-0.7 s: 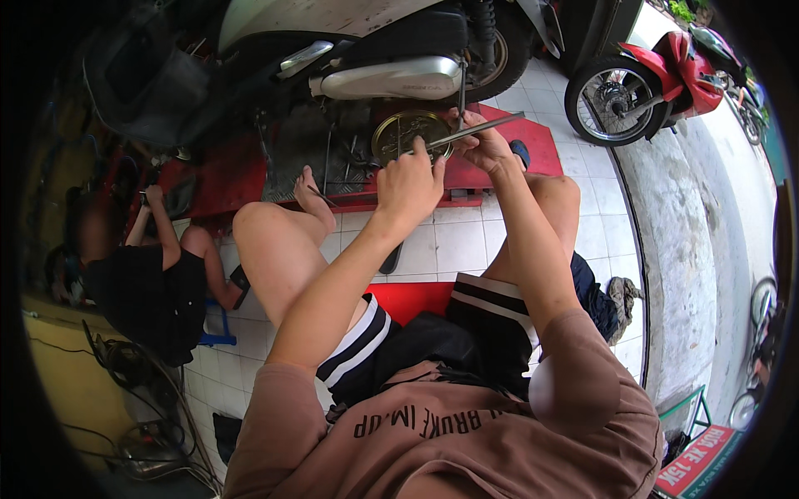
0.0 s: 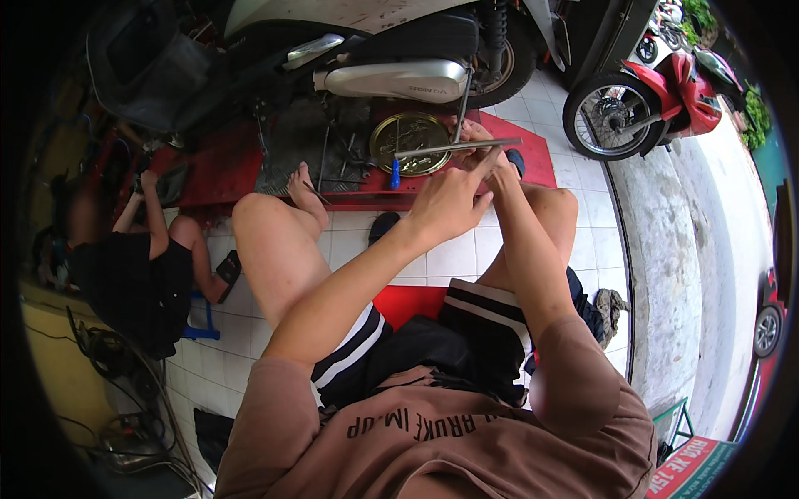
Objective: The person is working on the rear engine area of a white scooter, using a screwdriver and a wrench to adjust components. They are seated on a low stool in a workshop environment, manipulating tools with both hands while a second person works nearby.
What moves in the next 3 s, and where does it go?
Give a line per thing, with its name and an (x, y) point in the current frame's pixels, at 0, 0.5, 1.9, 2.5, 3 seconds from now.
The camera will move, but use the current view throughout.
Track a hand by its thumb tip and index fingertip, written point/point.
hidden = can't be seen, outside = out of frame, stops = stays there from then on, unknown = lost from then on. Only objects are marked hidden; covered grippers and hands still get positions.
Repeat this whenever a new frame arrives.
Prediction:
left hand: (484, 191)/(469, 141) (475, 173)/(460, 135) (490, 189)/(473, 140) (472, 172)/(443, 130) (464, 176)/(440, 140)

